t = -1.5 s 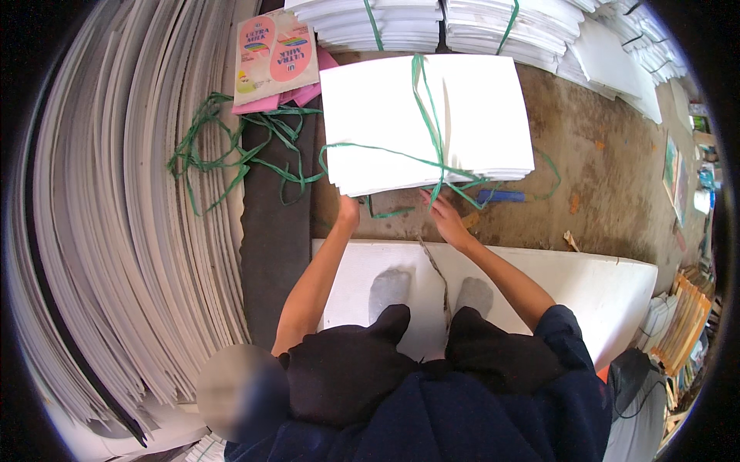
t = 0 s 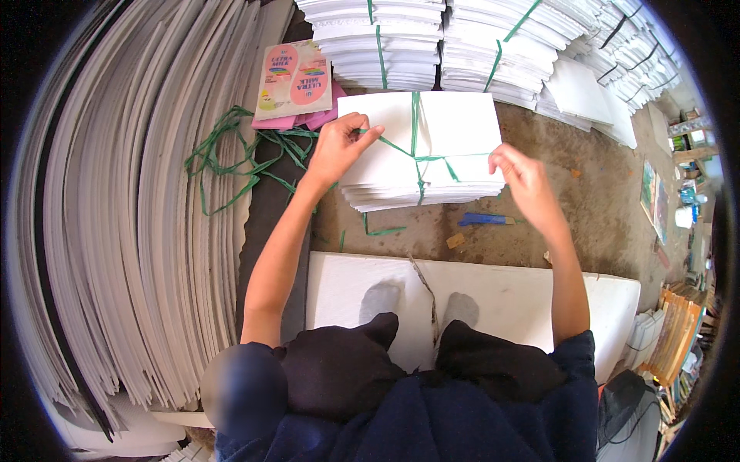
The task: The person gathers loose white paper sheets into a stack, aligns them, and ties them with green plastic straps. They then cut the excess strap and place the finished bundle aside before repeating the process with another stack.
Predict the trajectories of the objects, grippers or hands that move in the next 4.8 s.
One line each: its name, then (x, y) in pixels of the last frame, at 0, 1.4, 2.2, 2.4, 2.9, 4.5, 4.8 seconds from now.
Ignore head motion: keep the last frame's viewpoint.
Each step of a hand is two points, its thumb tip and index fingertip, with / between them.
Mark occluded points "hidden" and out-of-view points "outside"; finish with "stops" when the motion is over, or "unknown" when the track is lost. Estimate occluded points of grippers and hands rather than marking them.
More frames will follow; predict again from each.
stack of white paper sheets: (419, 148) (419, 148) (424, 151) (424, 160) (422, 165) (417, 148) (438, 144)
green plastic strap: (416, 157) (431, 135) (426, 143) (425, 153) (423, 157) (420, 156) (447, 145)
left hand: (380, 129)/(359, 138) (330, 121)/(315, 140) (334, 156)/(346, 164) (340, 178)/(354, 179) (344, 179)/(357, 178) (350, 182)/(339, 193) (357, 115)/(343, 127)
right hand: (498, 159)/(499, 171) (533, 136)/(535, 152) (504, 160)/(494, 161) (496, 179)/(487, 179) (491, 181)/(484, 179) (469, 206)/(475, 209) (518, 136)/(526, 154)

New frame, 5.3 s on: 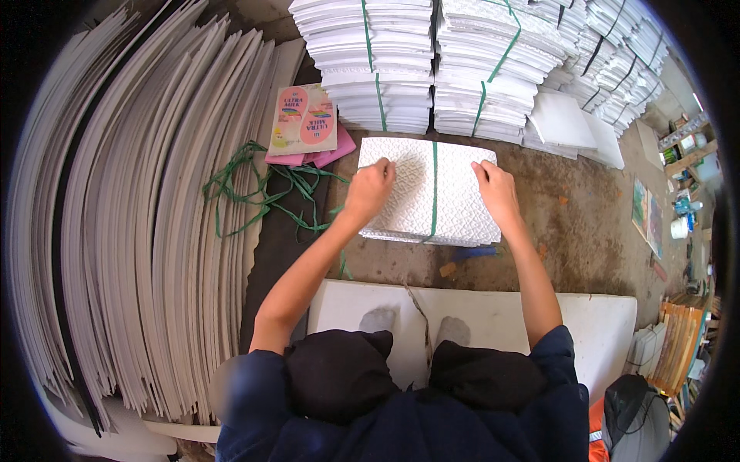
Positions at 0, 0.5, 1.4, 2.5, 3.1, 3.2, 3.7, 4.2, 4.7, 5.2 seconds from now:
green plastic strap: (435, 188) (435, 183) (439, 185) (435, 177) (433, 177) (431, 177) (437, 184) (444, 181) (450, 182) (450, 182)
left hand: (394, 168)/(385, 173) (440, 197)/(425, 194) (439, 193)/(435, 194) (432, 182)/(428, 188) (428, 178)/(427, 184) (425, 177)/(424, 183) (416, 177)/(420, 186) (426, 178)/(437, 186) (438, 165)/(433, 168) (445, 187)/(438, 185)
right hand: (476, 167)/(483, 176) (462, 193)/(461, 193) (443, 185)/(443, 183) (436, 182)/(431, 168) (434, 184)/(434, 167) (435, 184)/(433, 171) (435, 194)/(446, 186) (479, 169)/(471, 181) (593, 194)/(591, 207) (580, 220)/(581, 233)

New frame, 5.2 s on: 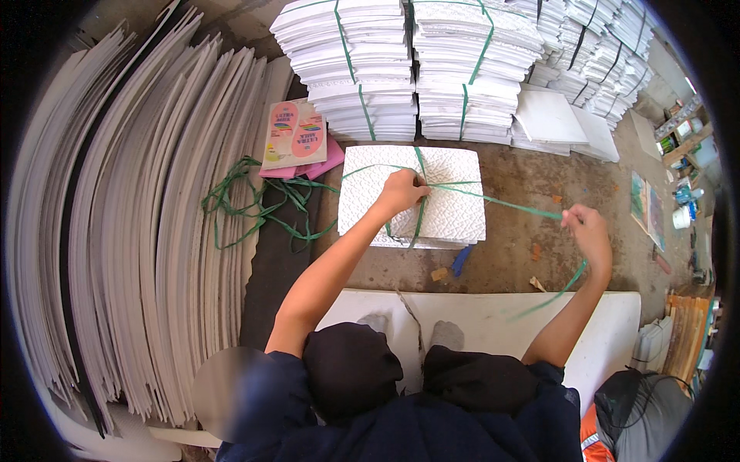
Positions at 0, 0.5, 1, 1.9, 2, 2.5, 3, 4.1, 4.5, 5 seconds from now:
green plastic strap: (430, 186) (421, 179) (421, 182) (421, 182) (424, 179) (414, 181) (412, 184) (415, 176) stops
left hand: (428, 191)/(421, 190) (417, 177)/(412, 173) (420, 177)/(412, 172) (428, 175)/(430, 185) (423, 176)/(428, 183) (395, 176)/(387, 191) (405, 172)/(405, 179) (408, 174)/(406, 167) stops
right hand: (566, 214)/(568, 227) (510, 220)/(517, 208) (432, 185)/(434, 175) (440, 205)/(441, 190) (445, 193)/(449, 180) (452, 177)/(450, 171) (442, 172)/(442, 173) (419, 173)/(424, 165) (423, 169)/(427, 158) (454, 148)/(455, 143)

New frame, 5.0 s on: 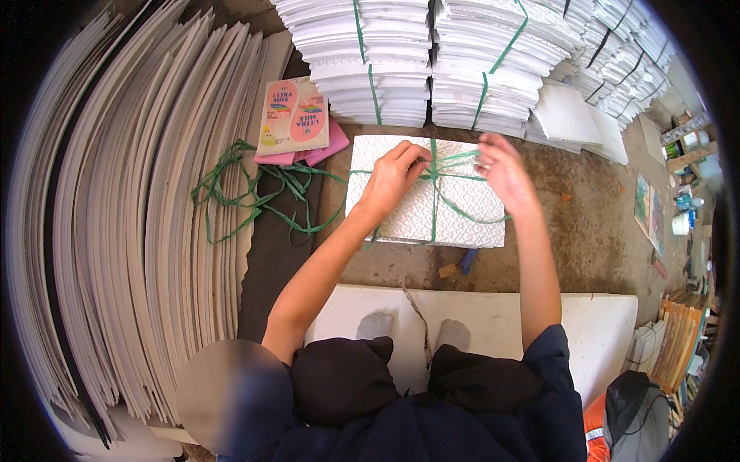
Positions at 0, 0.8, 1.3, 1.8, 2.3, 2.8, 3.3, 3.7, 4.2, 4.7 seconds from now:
left hand: (426, 167)/(427, 159) (431, 169)/(422, 166) (388, 170)/(372, 178) (420, 202)/(405, 191) (404, 194)/(388, 185) (411, 165)/(402, 171) (446, 176)/(446, 182) (428, 168)/(433, 184) (433, 177)/(426, 177) (420, 162)/(420, 170)
right hand: (482, 147)/(482, 140) (461, 165)/(454, 168) (478, 169)/(481, 190) (465, 196)/(480, 204) (480, 205)/(491, 213) (472, 222)/(482, 227) (459, 129)/(464, 115) (444, 172)/(441, 154) (447, 168)/(454, 147) (497, 147)/(478, 156)

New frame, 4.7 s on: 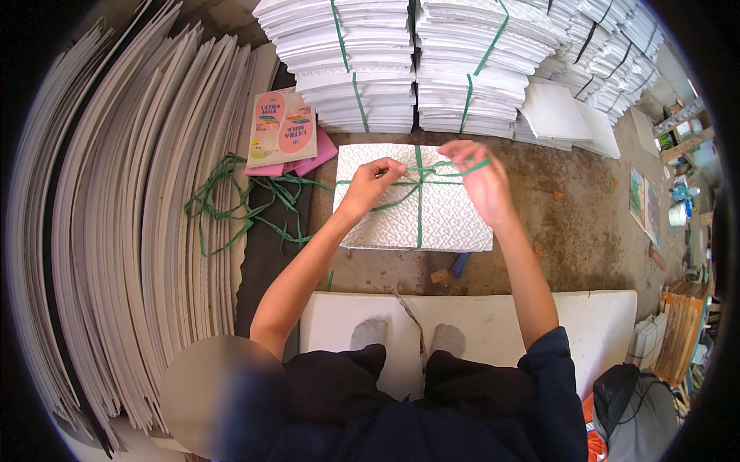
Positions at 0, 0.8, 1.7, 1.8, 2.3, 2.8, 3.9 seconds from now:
green plastic strap: (421, 178) (421, 193) (423, 180) (421, 177) (418, 179) (414, 179) (426, 181)
blue utility knife: (459, 266) (459, 266) (459, 266) (459, 266) (459, 266) (457, 260) (426, 224)
left hand: (403, 169)/(404, 176) (341, 176)/(330, 183) (393, 200)/(376, 196) (415, 187)/(390, 194) (414, 197)/(416, 215) (412, 217)/(396, 214) (401, 209)/(394, 222)
right hand: (477, 149)/(460, 160) (543, 179)/(539, 205) (478, 261)/(467, 266) (458, 268)/(446, 271) (439, 274)/(431, 272) (459, 248)/(473, 240) (430, 245)/(437, 238)

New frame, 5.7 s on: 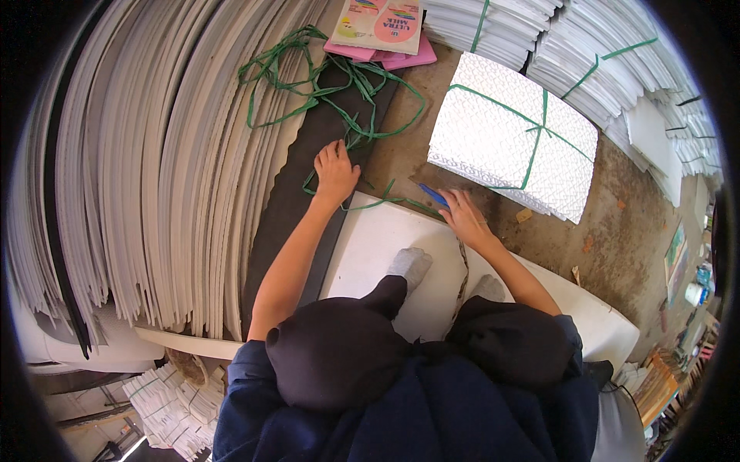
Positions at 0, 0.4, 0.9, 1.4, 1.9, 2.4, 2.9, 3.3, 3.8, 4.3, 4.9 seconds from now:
stack of white paper sheets: (515, 136) (515, 136) (541, 114) (534, 78) stops
green plastic strap: (542, 127) (542, 127) (566, 113) (556, 64) stops
blue utility knife: (437, 198) (451, 189) stops
green strap offcut: (347, 201) (365, 151) (365, 151) (365, 151) hidden hidden hidden hidden hidden hidden hidden
loose white sheet: hidden hidden hidden hidden hidden (649, 134) (648, 171) (611, 202) (604, 205) stops
loose white sheet: (651, 136) (651, 136) (651, 136) (651, 136) (651, 136) (645, 126) (639, 117) (632, 118) (625, 123) stops
left hand: (357, 166)/(342, 142) (409, 113)/(402, 102) (492, 97)/(469, 71) (500, 77)/(488, 41) (579, 167)/(579, 164) (612, 149)/(609, 134) (614, 111)/(597, 108) (612, 106)/(595, 101) (601, 132)/(592, 120) (608, 143)/(595, 122) (601, 138)/(588, 127)
right hand: (442, 210)/(443, 192) (567, 233)/(564, 227) (596, 157)/(598, 153) (582, 126)/(603, 118) (619, 242)/(617, 238) (640, 171)/(629, 167) (639, 201)/(635, 200) (606, 236)/(604, 235) (618, 182)/(621, 178) (608, 169)/(608, 164) (609, 157)/(606, 152)

